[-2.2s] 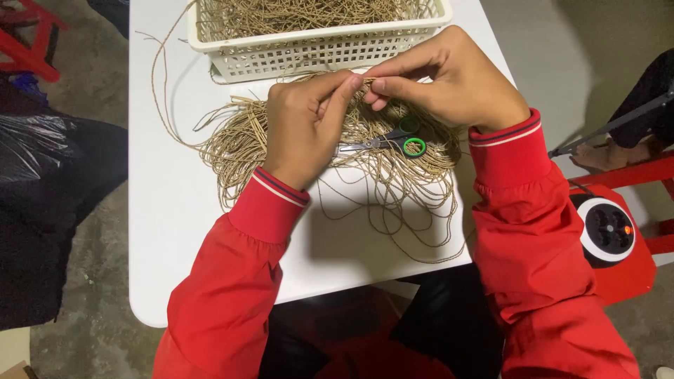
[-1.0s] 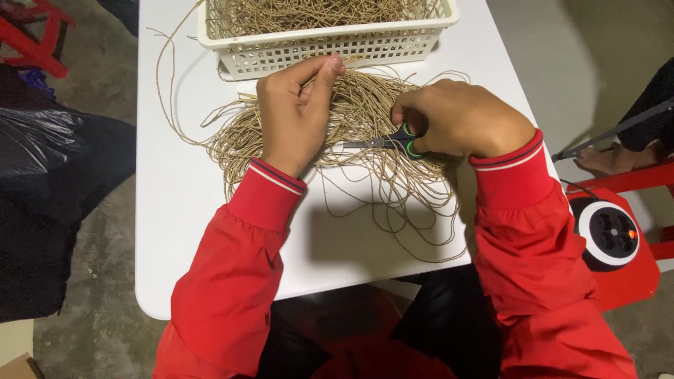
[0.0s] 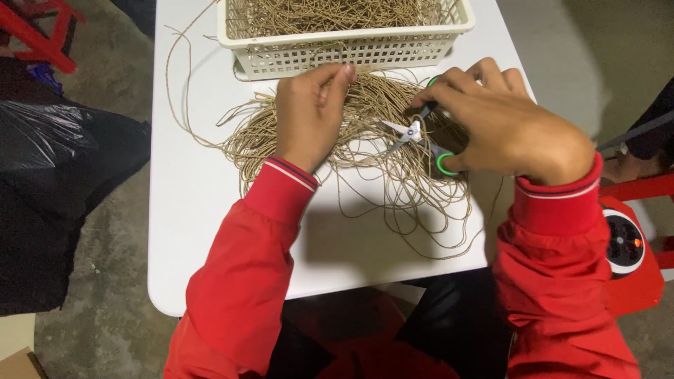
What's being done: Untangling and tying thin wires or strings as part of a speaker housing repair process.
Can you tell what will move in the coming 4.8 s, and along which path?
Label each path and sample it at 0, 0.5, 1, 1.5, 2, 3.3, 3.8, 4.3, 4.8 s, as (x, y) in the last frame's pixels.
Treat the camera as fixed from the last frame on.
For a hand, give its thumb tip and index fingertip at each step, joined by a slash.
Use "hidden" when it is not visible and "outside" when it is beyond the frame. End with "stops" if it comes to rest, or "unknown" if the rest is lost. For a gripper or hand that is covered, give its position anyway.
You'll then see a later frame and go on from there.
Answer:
green and black scissors: (421, 135) (446, 126) (376, 101) (377, 99) (390, 99) (405, 131) (402, 129) (400, 117) (414, 111)
strand of tan twine: (350, 63) (357, 88) (359, 89) (363, 76) (373, 82) (350, 65) (391, 94) (387, 87) (394, 91)
left hand: (349, 68)/(360, 79) (358, 92)/(350, 104) (368, 92)/(387, 89) (362, 81)/(377, 98) (373, 89)/(377, 98) (352, 72)/(363, 84) (386, 98)/(398, 113) (379, 91)/(398, 107) (387, 97)/(407, 113)
right hand: (449, 166)/(413, 105) (477, 155)/(429, 108) (374, 131)/(382, 117) (386, 136)/(389, 113) (398, 95)/(400, 100) (408, 89)/(392, 106) (410, 91)/(411, 126) (409, 86)/(404, 110) (425, 80)/(414, 99)

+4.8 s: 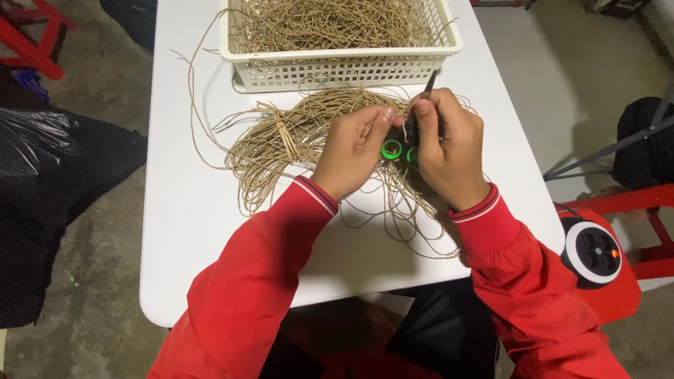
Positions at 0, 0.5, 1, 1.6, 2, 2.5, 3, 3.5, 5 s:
green and black scissors: (413, 126) (418, 127) (466, 98) (430, 108) (417, 100) (405, 122) (412, 117) (456, 99) (381, 139)
strand of tan twine: (393, 107) (401, 114) (392, 100) (363, 76) (358, 71) (372, 82) (388, 94) (341, 63) (281, 78)
left hand: (386, 113)/(405, 128) (397, 114)/(407, 136) (387, 106)/(396, 132) (356, 81)/(372, 103) (346, 76)/(361, 98) (360, 88)/(372, 112) (378, 91)/(393, 114) (338, 70)/(359, 92) (228, 41)/(240, 55)
right hand: (423, 98)/(412, 116) (436, 90)/(417, 110) (485, 62)/(459, 89) (435, 87)/(400, 85) (416, 127)/(400, 87) (423, 146)/(377, 127) (414, 142)/(388, 115) (453, 131)/(434, 89) (355, 124)/(359, 132)

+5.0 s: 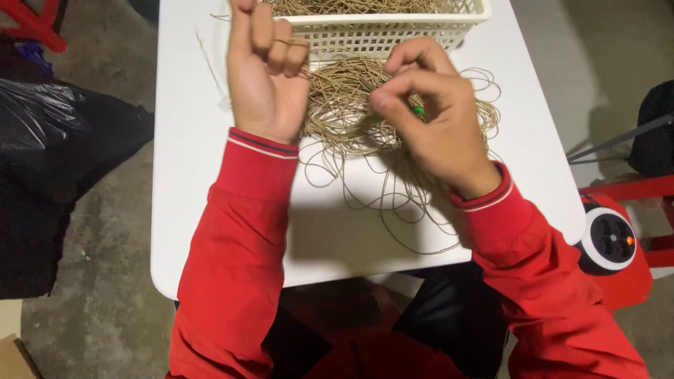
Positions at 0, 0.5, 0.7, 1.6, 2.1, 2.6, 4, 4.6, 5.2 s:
strand of tan twine: (293, 44) (230, 37) (231, 39) (219, 42) (242, 43) (259, 43) (365, 11) (425, 15) (361, 53)
left hand: (236, 1)/(249, 16) outside/(175, 4) (160, 4)/(166, 6) (148, 4)/(162, 8) outside/(210, 1) outside (356, 24)/(364, 52) (362, 53)/(372, 80) (357, 58)/(369, 72)
right hand: (373, 96)/(376, 105) outside/(628, 30) outside/(613, 37) (457, 77)/(444, 80) outside unknown

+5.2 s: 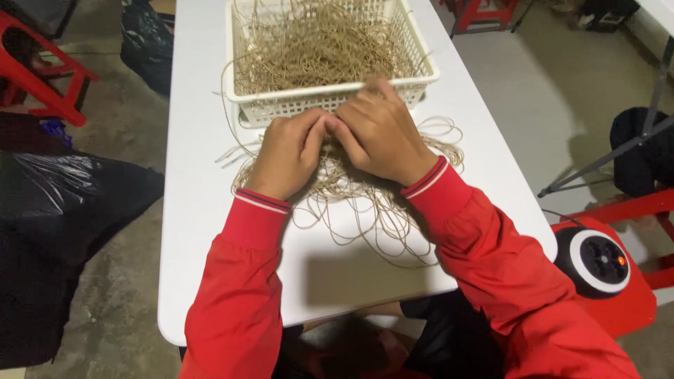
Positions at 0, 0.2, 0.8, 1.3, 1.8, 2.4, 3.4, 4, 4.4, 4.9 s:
strand of tan twine: (326, 116) (345, 111) (391, 78) (413, 64) (353, 105) (344, 119) (383, 96) (370, 89) (384, 116) (384, 104)
left hand: (324, 120)/(336, 129) (331, 114)/(347, 135) (335, 115)/(345, 138) (331, 114)/(339, 138) (329, 116)/(336, 132) (344, 125)/(356, 144) (338, 127)/(349, 134) (315, 111)/(328, 112) (341, 164)/(347, 172) (331, 153)/(335, 144)
right hand: (328, 119)/(338, 129) (345, 103)/(357, 132) (468, 19)/(455, 66) (511, 6)/(490, 46) (394, 89)/(396, 69) (344, 113)/(363, 147) (437, 40)/(448, 84) (435, 42)/(448, 87) (443, 40)/(454, 87) (448, 37)/(458, 85)

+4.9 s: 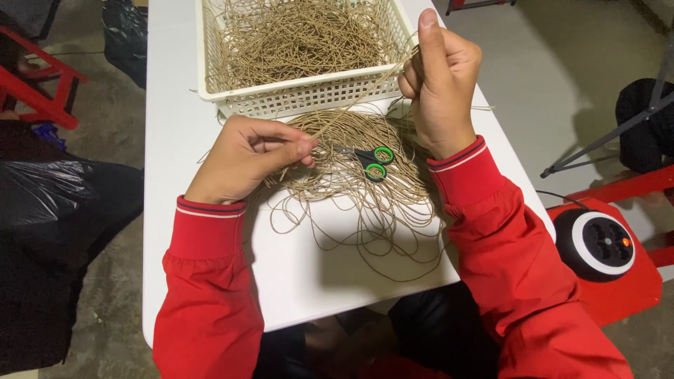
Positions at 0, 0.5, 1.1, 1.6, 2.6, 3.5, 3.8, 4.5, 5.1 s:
strand of tan twine: (363, 95) (353, 81) (325, 78) (370, 85) (338, 84) (306, 114) (315, 116) (314, 102) (306, 109)
left hand: (310, 150)/(315, 140) (295, 122)/(271, 64) (265, 94)/(238, 71) (303, 150)/(310, 129) (267, 110)/(270, 114) (302, 116)/(300, 116) (314, 125)/(316, 125) (304, 104)/(305, 96) (300, 100)/(297, 86)
right hand: (428, 16)/(443, 70) (437, 12)/(449, 66) (396, 31)/(423, 80) (447, 14)/(463, 70) (417, 28)/(444, 76) (310, 119)/(308, 113) (321, 114)/(319, 118) (324, 105)/(322, 114) (310, 123)/(297, 127)

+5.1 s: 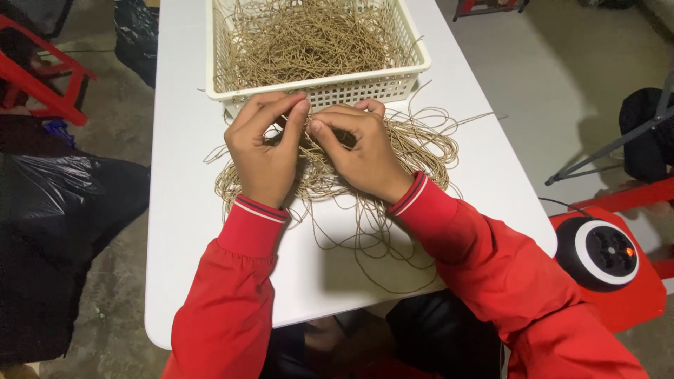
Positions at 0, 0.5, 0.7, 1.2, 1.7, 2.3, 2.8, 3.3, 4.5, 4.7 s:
strand of tan twine: (310, 111) (317, 113) (318, 112) (312, 107) (316, 109) (304, 107) (300, 106) (273, 124) (301, 97) (298, 93)
left hand: (304, 101)/(302, 88) (315, 111)/(321, 103) (318, 117)/(324, 98) (314, 102)/(326, 91) (325, 117)/(339, 101) (312, 108)/(319, 99) (304, 107)/(312, 96) (247, 90)/(261, 87) (307, 105)/(317, 99) (304, 102)/(313, 94)
right hand: (314, 124)/(301, 128) (318, 118)/(307, 132) (315, 126)/(307, 141) (317, 121)/(306, 136) (324, 116)/(318, 136) (313, 128)/(310, 137) (310, 126)/(307, 139) (305, 140)/(298, 136) (387, 180)/(379, 162) (385, 171)/(375, 161)

